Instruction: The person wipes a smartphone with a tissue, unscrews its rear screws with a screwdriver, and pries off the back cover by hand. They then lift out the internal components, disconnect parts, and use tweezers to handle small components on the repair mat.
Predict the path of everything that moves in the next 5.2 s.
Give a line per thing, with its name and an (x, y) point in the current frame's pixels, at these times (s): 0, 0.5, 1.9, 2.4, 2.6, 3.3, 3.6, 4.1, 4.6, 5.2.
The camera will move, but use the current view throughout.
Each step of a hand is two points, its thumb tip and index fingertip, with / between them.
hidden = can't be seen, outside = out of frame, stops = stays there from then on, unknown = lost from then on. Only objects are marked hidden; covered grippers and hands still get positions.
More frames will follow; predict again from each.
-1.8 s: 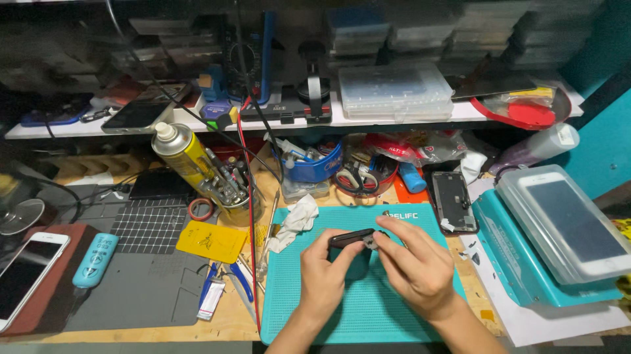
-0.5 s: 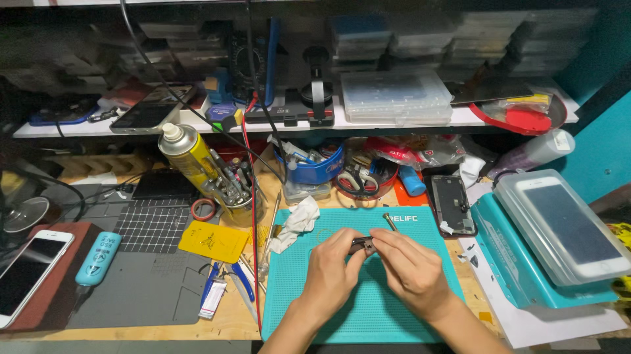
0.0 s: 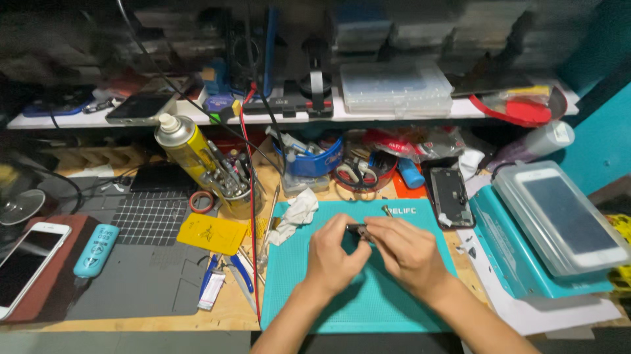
black smartphone: (355, 232) (357, 228) (350, 246) (350, 243) (345, 237) (343, 231) (345, 232) (344, 236) (344, 233) (333, 247)
thin metal pry blade: (364, 234) (368, 232) (364, 238) (356, 232) (358, 233) (363, 229) (361, 228) (362, 231) (359, 223) (342, 227)
left hand: (365, 238)/(355, 230) (368, 232)/(362, 226) (371, 258)/(342, 224) (362, 254)/(342, 227) (357, 246)/(338, 219) (358, 238)/(336, 215) (360, 238)/(341, 216) (362, 242)/(340, 222) (361, 241)/(343, 223) (341, 233)/(317, 224)
right hand: (373, 237)/(371, 226) (375, 238)/(374, 227) (366, 243)/(369, 238) (360, 237)/(363, 232) (361, 236)/(363, 231) (368, 232)/(368, 226) (370, 240)/(367, 230) (367, 231)/(368, 228) (363, 228)/(365, 225) (354, 232)/(353, 230)

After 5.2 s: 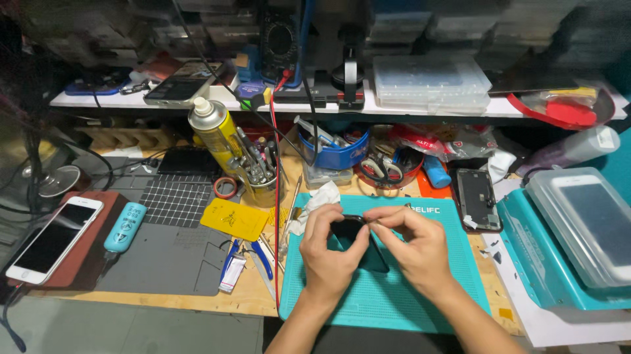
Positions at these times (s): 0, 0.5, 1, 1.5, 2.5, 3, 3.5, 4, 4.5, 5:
black smartphone: (357, 241) (354, 237) (352, 235) (354, 241) (355, 242) (356, 242) (352, 243) (344, 240) (348, 242) (358, 225)
left hand: (365, 227)/(342, 216) (349, 221)/(334, 215) (344, 218)/(335, 216) (341, 227)/(331, 224) (336, 228)/(328, 222) (350, 215)/(334, 215) (340, 212)/(326, 213) (345, 217)/(332, 217) (338, 214)/(326, 214) (359, 226)/(349, 204)
right hand: (378, 227)/(377, 225) (365, 227)/(366, 224) (361, 224)/(365, 221) (364, 227)/(365, 224) (363, 231)/(365, 229) (362, 231)/(365, 230) (374, 232)/(374, 231) (351, 229)/(355, 226) (369, 246)/(373, 245) (360, 247)/(365, 210)

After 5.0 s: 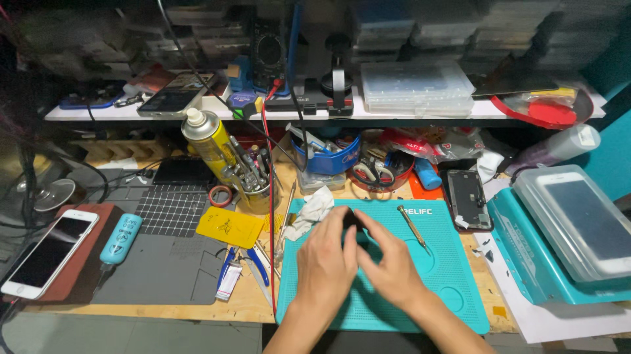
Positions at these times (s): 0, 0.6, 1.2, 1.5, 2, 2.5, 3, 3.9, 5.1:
black smartphone: (352, 228) (376, 239) (382, 233) (376, 238) (368, 233) (362, 231) (356, 232) (368, 219) (362, 231)
left hand: (352, 229)/(343, 208) (383, 262)/(390, 213) (393, 261)/(393, 205) (389, 263)/(385, 211) (370, 248)/(367, 215) (360, 234)/(361, 209) (358, 228)/(350, 197) (386, 271)/(403, 255) (361, 249)/(365, 210)
right hand: (355, 250)/(358, 213) (393, 218)/(377, 214) (398, 214)/(385, 211) (391, 220)/(381, 211) (377, 239)/(370, 193) (370, 237)/(367, 175) (373, 263)/(370, 201) (377, 210)/(378, 219) (370, 258)/(369, 209)

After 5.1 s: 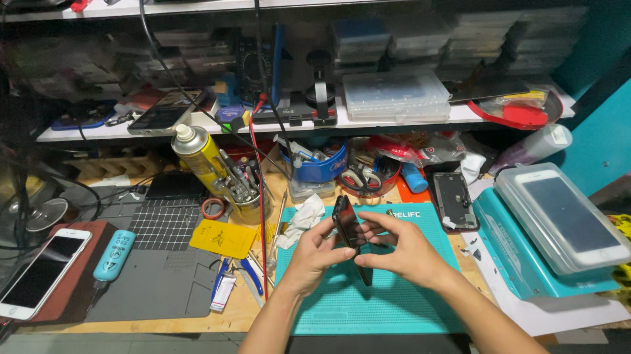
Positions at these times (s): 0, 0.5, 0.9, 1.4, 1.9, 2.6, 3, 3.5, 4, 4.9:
black smartphone: (351, 236) (350, 234) (345, 233) (344, 235) (340, 229) (330, 225) (326, 223) (329, 220) stops
left hand: (351, 253)/(353, 216) (347, 246)/(349, 217) (341, 237)/(345, 218) (338, 239)/(343, 222) (326, 235)/(336, 216) (287, 213)/(332, 198) (280, 214)/(318, 196) (279, 215)/(313, 194) (287, 219)/(313, 195) (281, 216)/(316, 194)
right hand: (361, 262)/(358, 214) (359, 257)/(358, 215) (357, 268)/(354, 223) (364, 256)/(353, 227) (370, 240)/(360, 227) (372, 229)/(366, 212) (376, 239)/(366, 219) (355, 264)/(352, 251) (355, 271)/(355, 263) (361, 258)/(348, 232)

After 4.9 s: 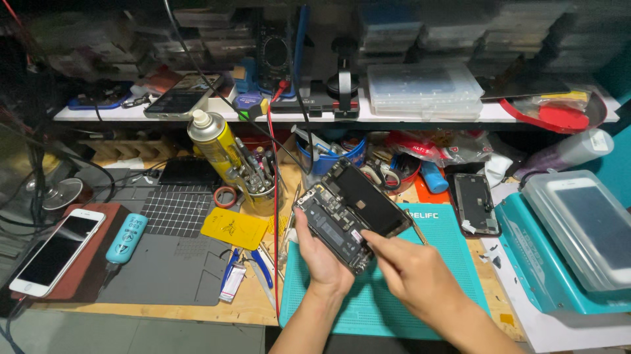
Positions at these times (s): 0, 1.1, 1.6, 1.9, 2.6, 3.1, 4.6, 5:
black smartphone: (347, 214) (358, 240) (357, 243) (353, 245) (364, 238) (369, 236) (364, 268) (363, 264)
left hand: (295, 210)/(333, 189) (335, 214)/(349, 213) (341, 225)/(344, 223) (339, 225)/(342, 226) (346, 221)/(348, 218) (351, 230)/(347, 214) (346, 247)/(347, 236) (349, 243)/(347, 237)
right hand: (377, 259)/(365, 231) (381, 237)/(379, 223) (377, 244)/(378, 238) (375, 247)/(374, 238) (383, 233)/(383, 213) (393, 234)/(394, 216) (396, 230)/(391, 227) (377, 271)/(375, 266)

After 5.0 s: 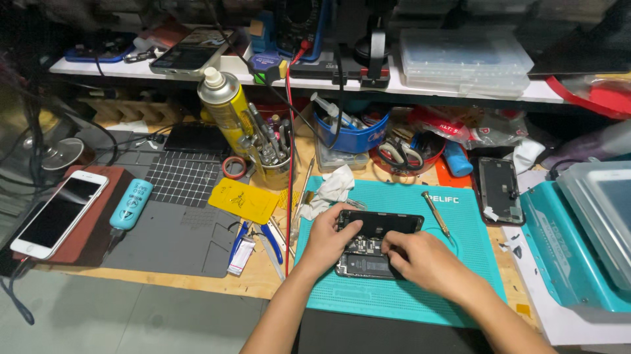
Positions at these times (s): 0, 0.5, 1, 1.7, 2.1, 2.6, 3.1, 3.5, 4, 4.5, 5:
left hand: (362, 223)/(360, 217) (362, 225)/(360, 211) (365, 241)/(368, 208) (372, 257)/(384, 208) (366, 262)/(384, 208) (354, 239)/(365, 206) (351, 236)/(363, 205) stops
right hand: (391, 254)/(388, 249) (401, 260)/(393, 253) (388, 261)/(371, 249) (381, 266)/(376, 251) (397, 270)/(382, 255) (392, 258)/(381, 252) (405, 235)/(394, 239) (405, 235)/(394, 241) (388, 244)/(382, 235) (404, 233)/(393, 237) (374, 248)/(367, 258)

